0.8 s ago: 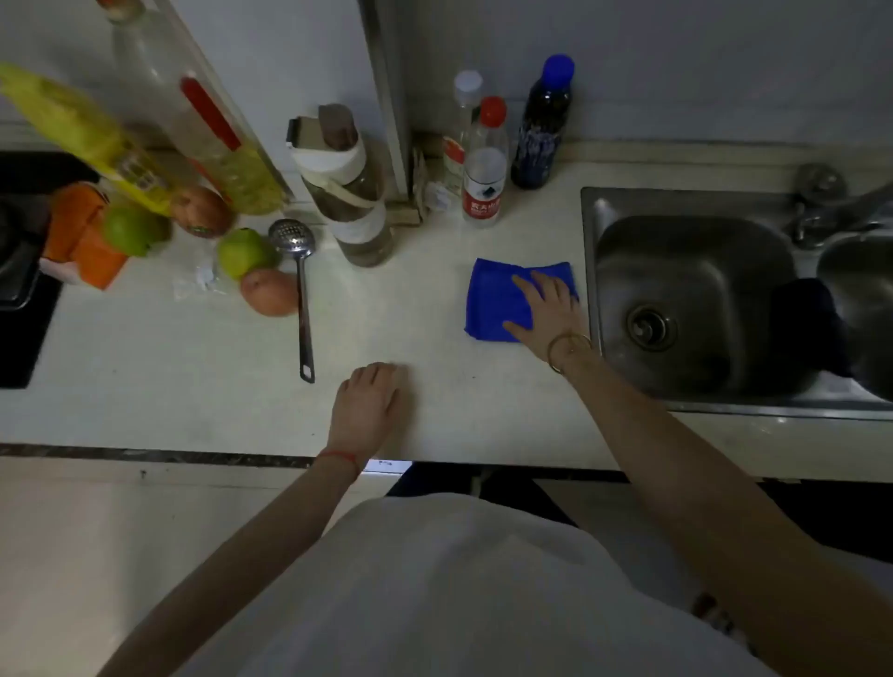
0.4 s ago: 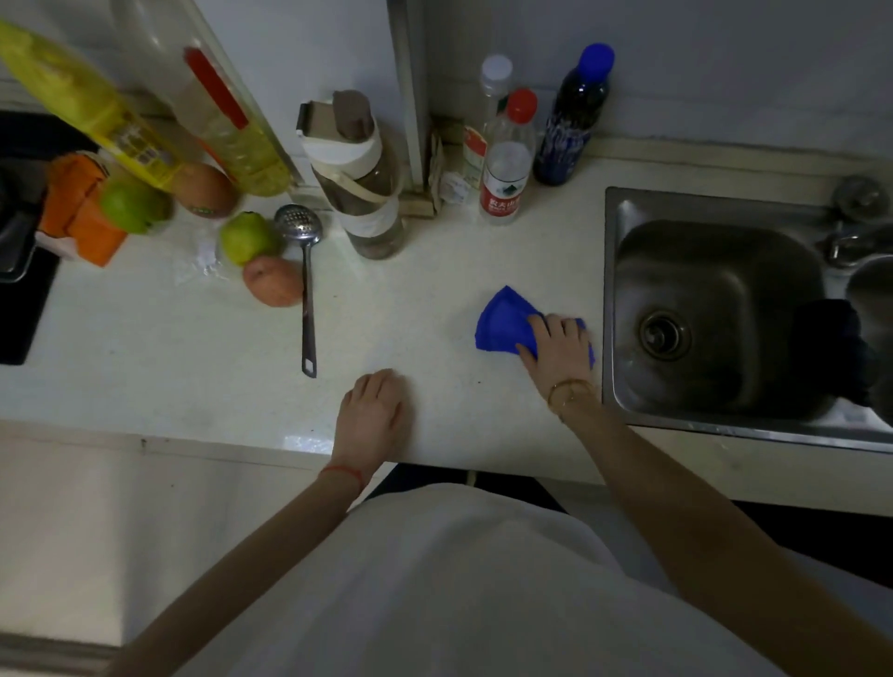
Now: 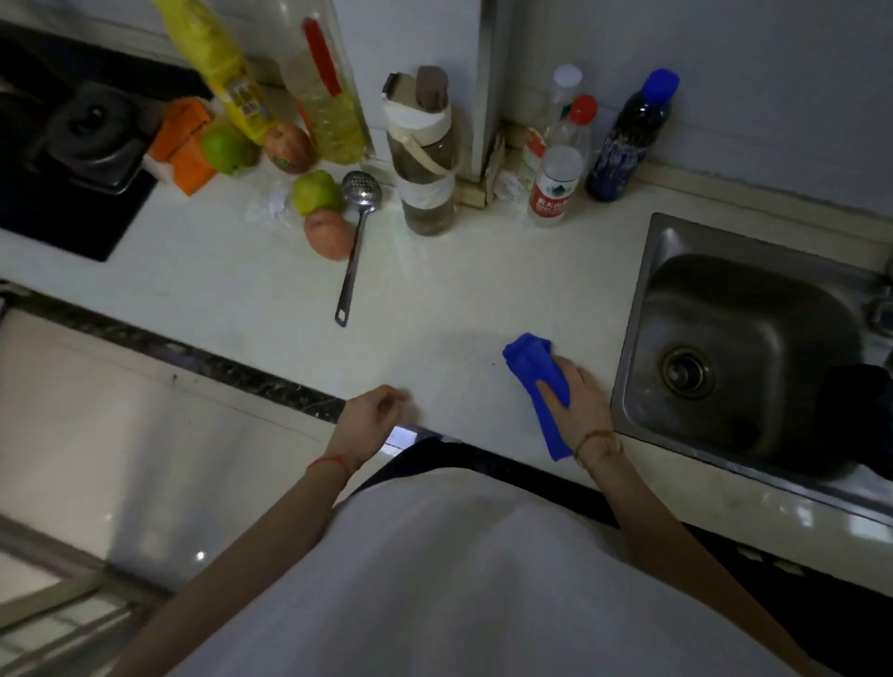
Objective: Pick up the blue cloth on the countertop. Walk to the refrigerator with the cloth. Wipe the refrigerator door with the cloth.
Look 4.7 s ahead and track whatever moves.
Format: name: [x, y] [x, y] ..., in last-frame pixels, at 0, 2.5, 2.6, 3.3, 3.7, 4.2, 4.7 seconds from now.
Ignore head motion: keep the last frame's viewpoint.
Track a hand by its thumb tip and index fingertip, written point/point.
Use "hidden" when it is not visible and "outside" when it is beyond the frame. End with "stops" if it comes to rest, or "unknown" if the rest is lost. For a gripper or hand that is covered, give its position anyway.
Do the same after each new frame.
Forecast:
blue cloth: [546, 391] outside outside outside outside outside hidden
left hand: [397, 405]/[406, 400] outside outside outside outside outside unknown
right hand: [540, 379]/[551, 359] outside outside outside outside outside unknown

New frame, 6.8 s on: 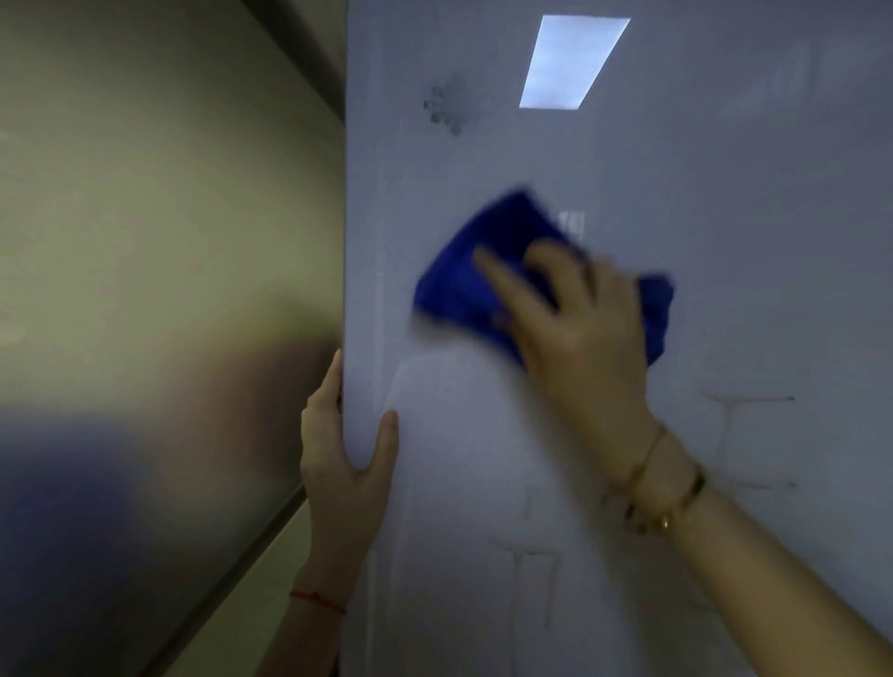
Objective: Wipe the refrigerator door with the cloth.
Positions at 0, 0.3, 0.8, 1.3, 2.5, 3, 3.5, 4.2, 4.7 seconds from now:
blue cloth: [530, 283] [565, 343] [554, 448] [549, 540] [575, 438] [608, 368] [624, 278] [481, 391] [514, 515]
left hand: [389, 411]/[333, 358] [384, 431]/[334, 379] [383, 451]/[334, 404] [387, 474]/[331, 428] [390, 483]/[340, 425] stops
right hand: [515, 293]/[502, 247] [546, 344]/[536, 303] [543, 445]/[524, 418] [543, 532]/[516, 512] [556, 424]/[569, 383] [592, 351]/[604, 306] [599, 251]/[624, 203] [469, 371]/[450, 335] [504, 492]/[470, 465]

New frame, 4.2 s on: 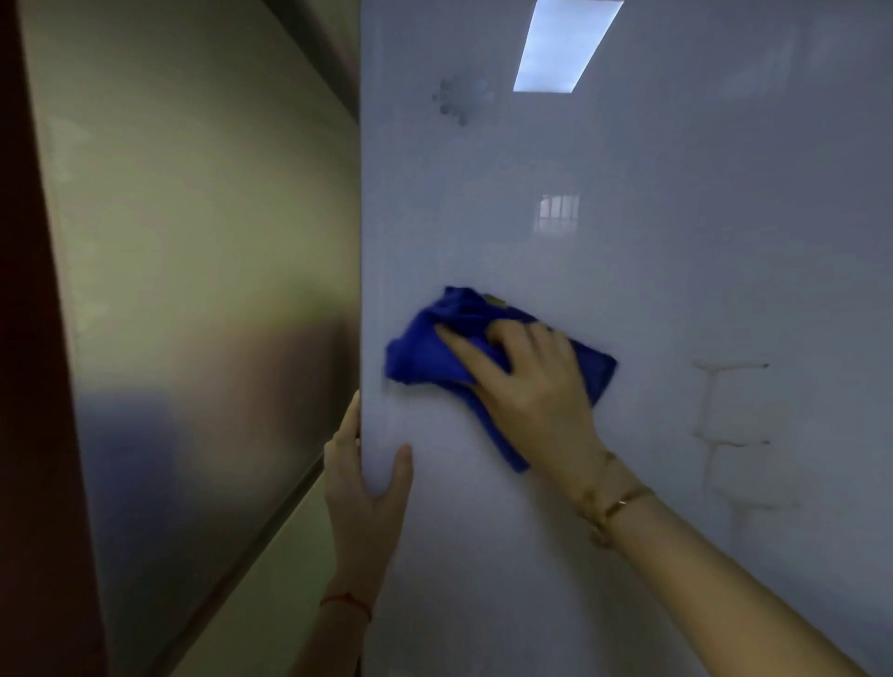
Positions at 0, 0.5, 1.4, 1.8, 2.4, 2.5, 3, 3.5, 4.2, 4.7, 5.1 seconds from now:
blue cloth: [488, 363] [518, 474] [541, 643] [598, 424] [635, 477] [730, 434] [776, 513] [781, 518] [610, 411] [550, 459] [579, 329]
left hand: [406, 448]/[355, 396] [406, 447]/[355, 397] [401, 444]/[351, 401] [404, 442]/[351, 401] [418, 441]/[349, 403] stops
right hand: [476, 345]/[459, 312] [509, 455]/[479, 430] [534, 630]/[506, 617] [575, 419]/[590, 378] [633, 468]/[628, 434] [723, 427]/[740, 384] [767, 499]/[803, 459] [773, 507]/[803, 466] [602, 402]/[596, 362] [545, 446]/[518, 418] [566, 324]/[566, 275]

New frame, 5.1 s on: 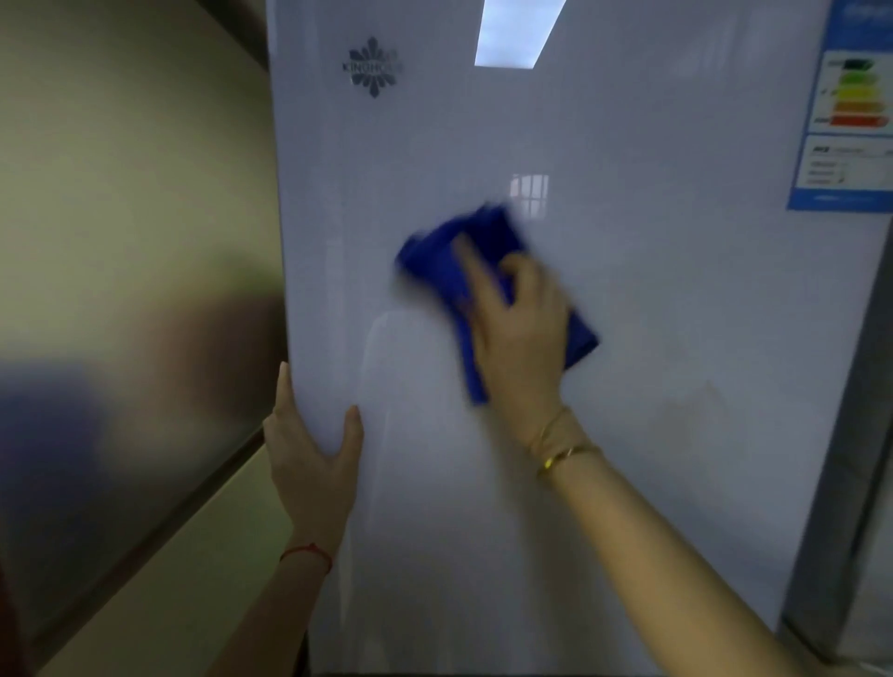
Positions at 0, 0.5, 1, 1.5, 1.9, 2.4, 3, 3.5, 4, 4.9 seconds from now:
blue cloth: [493, 293] [492, 256] [686, 387] [659, 374] [692, 346] [573, 393] [605, 586] outside outside outside
left hand: [352, 407]/[278, 368] [353, 407]/[278, 367] [351, 407]/[278, 371] [349, 409]/[277, 374] [347, 409]/[277, 373] [346, 416]/[279, 382] [349, 595]/[303, 554] outside outside outside
right hand: [483, 289]/[477, 241] [480, 251]/[477, 201] [677, 380]/[706, 344] [644, 369]/[665, 326] [687, 333]/[715, 293] [567, 388]/[572, 351] [618, 574]/[600, 553] outside outside outside

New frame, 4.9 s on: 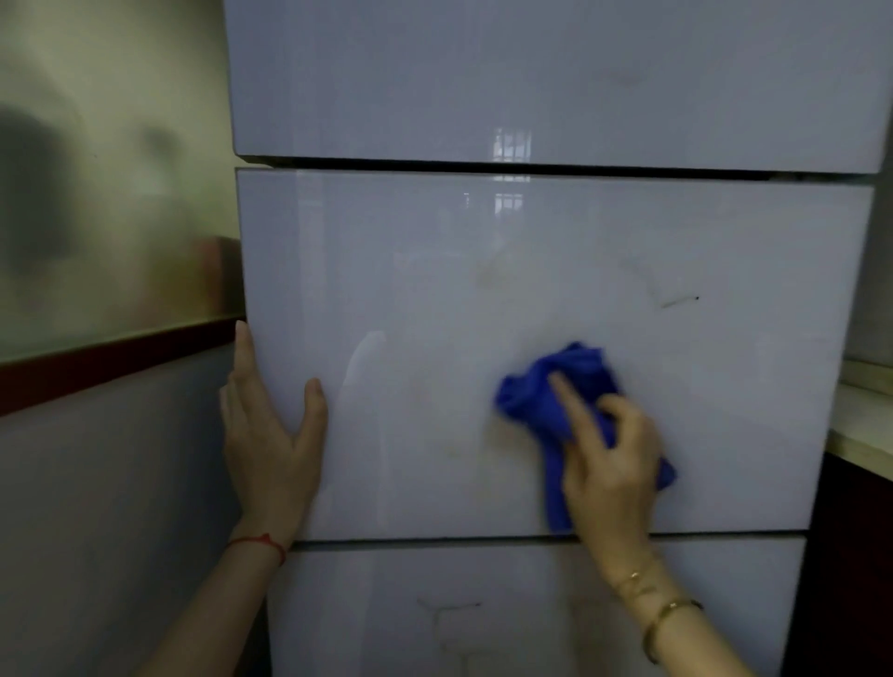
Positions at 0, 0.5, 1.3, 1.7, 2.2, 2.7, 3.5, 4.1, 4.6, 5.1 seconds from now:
blue cloth: [578, 424] [585, 415] [485, 359] [548, 272] [584, 266] [547, 306] [542, 438] [648, 313] [534, 377] [473, 486]
right hand: [579, 421]/[572, 377] [585, 409]/[579, 366] [479, 354]/[465, 309] [533, 253]/[546, 205] [571, 251]/[589, 202] [538, 298]/[541, 250] [547, 428]/[525, 393] [643, 303]/[649, 253] [532, 363]/[501, 332] [464, 475]/[420, 457]

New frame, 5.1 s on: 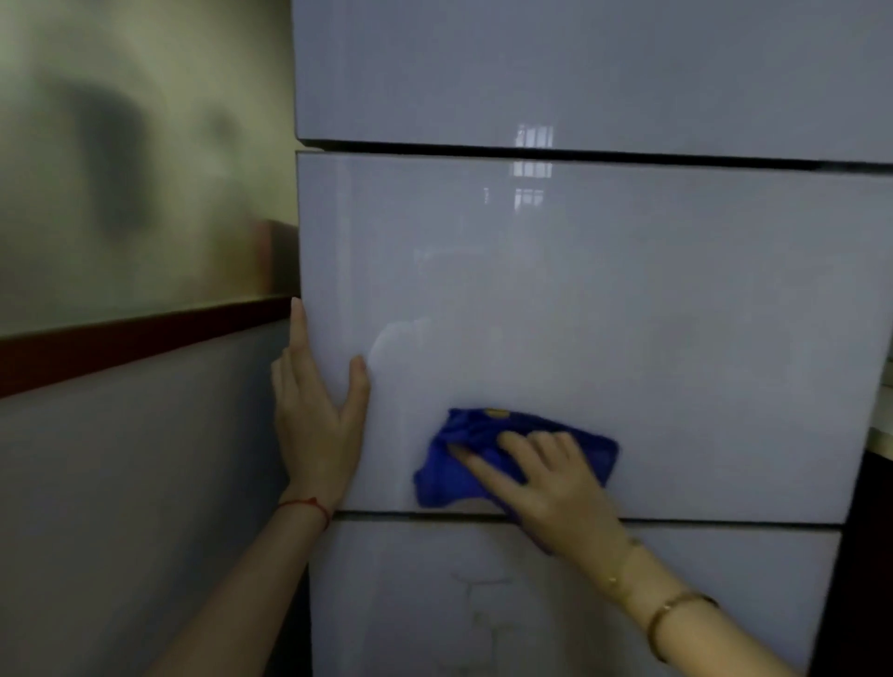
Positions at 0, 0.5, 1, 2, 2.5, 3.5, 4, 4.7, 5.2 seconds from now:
blue cloth: [511, 465] [511, 538] outside outside [503, 661] [545, 634] [536, 647] [557, 571] [576, 589]
left hand: [358, 356]/[291, 302] [364, 545]/[295, 498] [372, 633]/[297, 604] [370, 650]/[305, 623] [371, 652]/[304, 625] [369, 658]/[305, 626] [370, 662]/[304, 626] [374, 666]/[309, 629] [396, 631]/[345, 598]
right hand: [501, 456]/[461, 435] [514, 532]/[492, 497] outside outside [505, 655]/[490, 635] [554, 624]/[538, 611] [540, 629]/[520, 622] [558, 563]/[554, 536] [577, 579]/[578, 553]

